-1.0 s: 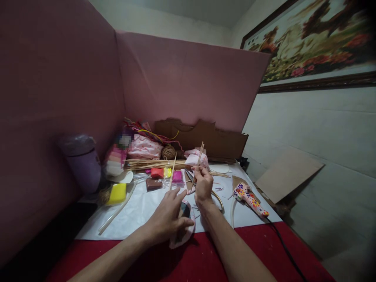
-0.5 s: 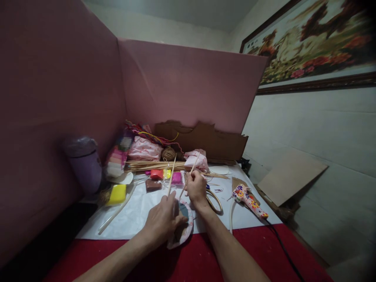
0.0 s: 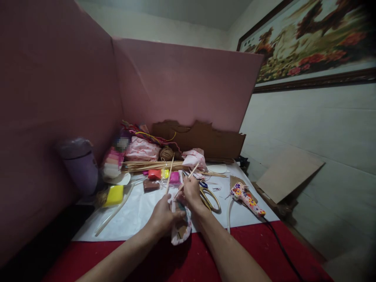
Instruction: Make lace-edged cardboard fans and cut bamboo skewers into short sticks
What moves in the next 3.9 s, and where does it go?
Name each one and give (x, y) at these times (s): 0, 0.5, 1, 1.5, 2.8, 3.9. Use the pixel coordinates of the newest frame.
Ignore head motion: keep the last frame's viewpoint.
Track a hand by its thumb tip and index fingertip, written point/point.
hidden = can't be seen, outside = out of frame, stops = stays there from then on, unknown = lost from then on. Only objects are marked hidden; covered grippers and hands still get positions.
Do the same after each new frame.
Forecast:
lace-edged cardboard fan: (181, 221) (166, 203) (165, 205) (166, 207) hidden (186, 174)
short bamboo stick: (188, 179) (193, 169) (189, 172) (187, 174) (190, 174) (202, 164)
left hand: (185, 213)/(179, 199) (171, 193)/(170, 186) (170, 195)/(170, 188) (169, 190)/(168, 186) unknown
right hand: (184, 173)/(184, 180) (188, 165)/(190, 170) (184, 167)/(187, 174) (182, 169)/(185, 176) (188, 167)/(190, 177) (196, 164)/(196, 171)

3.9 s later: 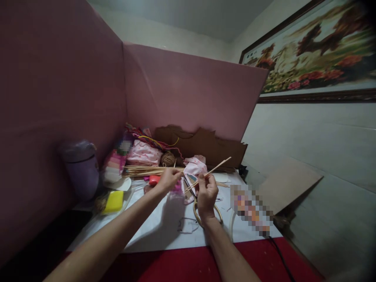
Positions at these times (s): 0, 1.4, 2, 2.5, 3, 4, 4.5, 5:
short bamboo stick: (207, 174) (179, 187) (193, 179) (188, 182) (181, 187) (171, 195) stops
bamboo skewer: hidden (131, 197) (152, 192) (160, 178) (168, 166) (176, 161) (174, 161) (177, 164)
left hand: (184, 176)/(184, 179) (137, 198)/(133, 200) (154, 192)/(153, 194) (165, 195)/(166, 195) (163, 187)/(162, 191) (176, 195)/(171, 193) (176, 191)/(172, 196) (175, 193)/(173, 198)
right hand: (201, 174)/(200, 181) (172, 192)/(174, 205) (187, 184)/(185, 193) (183, 186)/(182, 198) (177, 188)/(175, 198) (166, 198)/(171, 204) (167, 202)/(168, 209) (165, 204)/(167, 210)

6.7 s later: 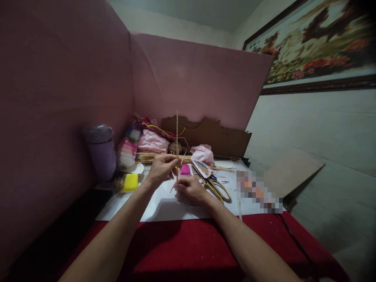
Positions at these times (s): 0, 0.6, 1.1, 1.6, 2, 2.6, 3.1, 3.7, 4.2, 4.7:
gold-handled scissors: (214, 187) (214, 187) (214, 187) (214, 187) (208, 188) (223, 190) (229, 187) (219, 183) (218, 183) (216, 184)
short bamboo stick: (177, 177) (178, 176) (178, 176) (178, 175) (178, 178) (168, 183) hidden hidden hidden hidden
bamboo skewer: (177, 147) (178, 148) (179, 148) (177, 151) (178, 153) (179, 152) (185, 154) (188, 157) (189, 159) (189, 161)
left hand: (184, 159)/(182, 165) (184, 159)/(183, 165) (185, 157)/(183, 163) (183, 157)/(181, 165) (184, 158)/(182, 163) (183, 156)/(178, 163) (188, 160)/(182, 168) (189, 163)/(181, 171) (189, 165)/(183, 173) (190, 164)/(184, 173)
right hand: (174, 185)/(175, 190) (174, 181)/(175, 188) (174, 181)/(175, 189) (180, 183)/(183, 186) (213, 192)/(209, 183) (218, 196)/(217, 193) (215, 189)/(219, 186) (201, 184)/(208, 182) (201, 185)/(206, 182) (199, 184)/(202, 185)

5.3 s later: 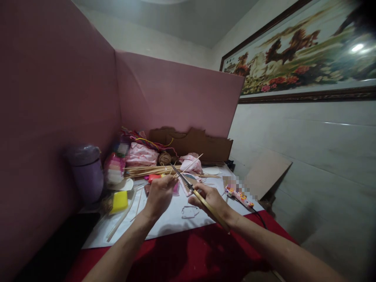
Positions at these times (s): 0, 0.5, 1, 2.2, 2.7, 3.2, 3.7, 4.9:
gold-handled scissors: (202, 200) (202, 199) (199, 199) (200, 198) (201, 198) (195, 194) (198, 201) (198, 201)
short bamboo stick: hidden (152, 223) hidden (152, 221) (153, 215) (153, 209) hidden (152, 207)
bamboo skewer: (179, 175) (176, 182) (177, 177) (176, 180) (177, 180) (168, 172) (176, 175) (160, 195)
left hand: (177, 179)/(173, 191) (183, 185)/(177, 188) (178, 179)/(173, 189) (181, 179)/(177, 186) (181, 181)/(173, 187) (173, 171)/(169, 176) (178, 176)/(176, 184) (175, 172)/(173, 179)
right hand: (187, 200)/(193, 198) (191, 207)/(194, 198) (187, 205)/(193, 198) (190, 206)/(191, 194) (191, 210)/(192, 193) (197, 195)/(199, 190) (186, 177)/(184, 171) (198, 168)/(199, 175)

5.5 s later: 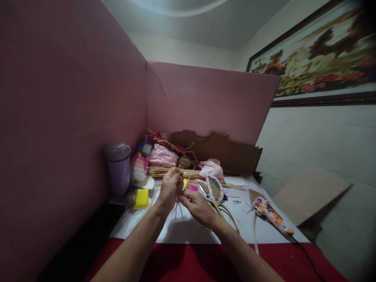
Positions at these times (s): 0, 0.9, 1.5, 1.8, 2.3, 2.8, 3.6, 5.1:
short bamboo stick: (179, 193) (189, 188) (190, 185) (194, 179) (197, 176) (201, 172) (191, 183) (183, 191)
bamboo skewer: (180, 196) (189, 186) (175, 172) (151, 221) (150, 224) hidden hidden hidden
bamboo skewer: hidden hidden hidden hidden hidden (191, 167) (185, 164) (183, 166)
left hand: (182, 168)/(180, 174) (192, 183)/(190, 190) (181, 171)/(178, 178) (162, 204)/(158, 206) (164, 195)/(162, 197) (181, 190)/(182, 192) (191, 196)/(185, 195) (188, 170)/(189, 174)
right hand: (179, 194)/(181, 204) (188, 201)/(186, 204) (191, 194)/(191, 203) (195, 192)/(193, 198) (197, 190)/(194, 194) (197, 188)/(195, 195) (186, 199)/(186, 206) (184, 203)/(183, 209)

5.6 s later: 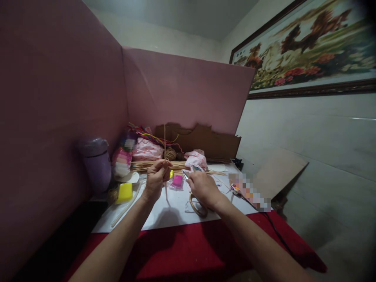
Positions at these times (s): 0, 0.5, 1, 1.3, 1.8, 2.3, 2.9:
gold-handled scissors: (197, 201) (197, 196) (210, 190) (208, 188) (203, 188) (197, 186) (192, 188)
short bamboo stick: (166, 183) (165, 185) (164, 186) (160, 194) (159, 201) (154, 210) (150, 210)
bamboo skewer: (165, 159) (164, 161) (164, 162) (170, 167) (173, 171) (171, 176) (171, 176)
left hand: (170, 163)/(171, 167) (168, 163)/(169, 167) (168, 160)/(170, 165) (174, 164)/(176, 170) (177, 169)/(180, 175) (178, 174)/(181, 177) (176, 176)/(178, 179)
right hand: (188, 182)/(188, 185) (197, 194)/(199, 186) (197, 189)/(201, 185) (197, 194)/(202, 183) (192, 192)/(196, 184) (191, 193)/(194, 187) (186, 194)/(192, 191)

